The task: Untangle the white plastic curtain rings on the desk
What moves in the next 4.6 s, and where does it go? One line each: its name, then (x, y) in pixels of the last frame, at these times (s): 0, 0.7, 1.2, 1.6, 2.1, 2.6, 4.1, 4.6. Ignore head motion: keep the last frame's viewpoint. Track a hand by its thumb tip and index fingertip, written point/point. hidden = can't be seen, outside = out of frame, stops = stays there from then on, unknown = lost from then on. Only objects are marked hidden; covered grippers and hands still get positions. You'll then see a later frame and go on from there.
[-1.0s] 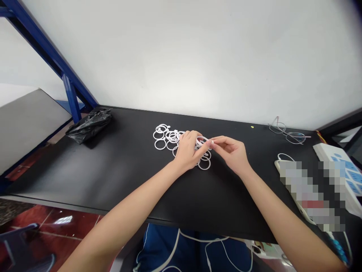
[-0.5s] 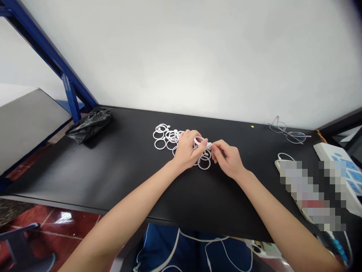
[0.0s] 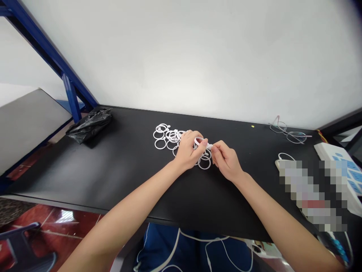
left hand: (206, 138)/(203, 145) (206, 138)/(203, 147) (206, 138)/(203, 147) (205, 137)/(204, 146) (204, 138)/(204, 144) (201, 139)/(203, 145) (193, 144)/(203, 144) (191, 145)/(200, 142)
right hand: (212, 147)/(214, 155) (213, 149)/(213, 156) (212, 149)/(213, 156) (213, 149)/(213, 156) (212, 148)/(213, 155) (210, 149)/(210, 155) (205, 154)/(205, 153) (205, 154)/(203, 153)

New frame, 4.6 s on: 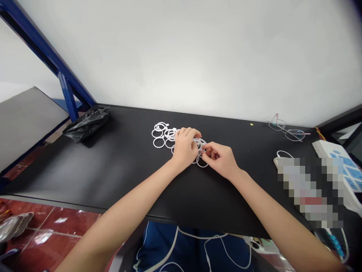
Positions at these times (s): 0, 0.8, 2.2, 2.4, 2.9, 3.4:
pile of white plastic curtain rings: (174, 140) (174, 140) (192, 145) (193, 145) (200, 149) (207, 151)
left hand: (190, 143)/(199, 140) (188, 143)/(198, 141) (171, 123)/(172, 121) (177, 125)/(179, 123) (187, 127)/(189, 124) (200, 132)/(201, 130)
right hand: (204, 153)/(202, 151) (207, 150)/(206, 151) (197, 155)/(202, 137) (198, 153)/(204, 136) (198, 154)/(205, 136) (206, 148)/(207, 135)

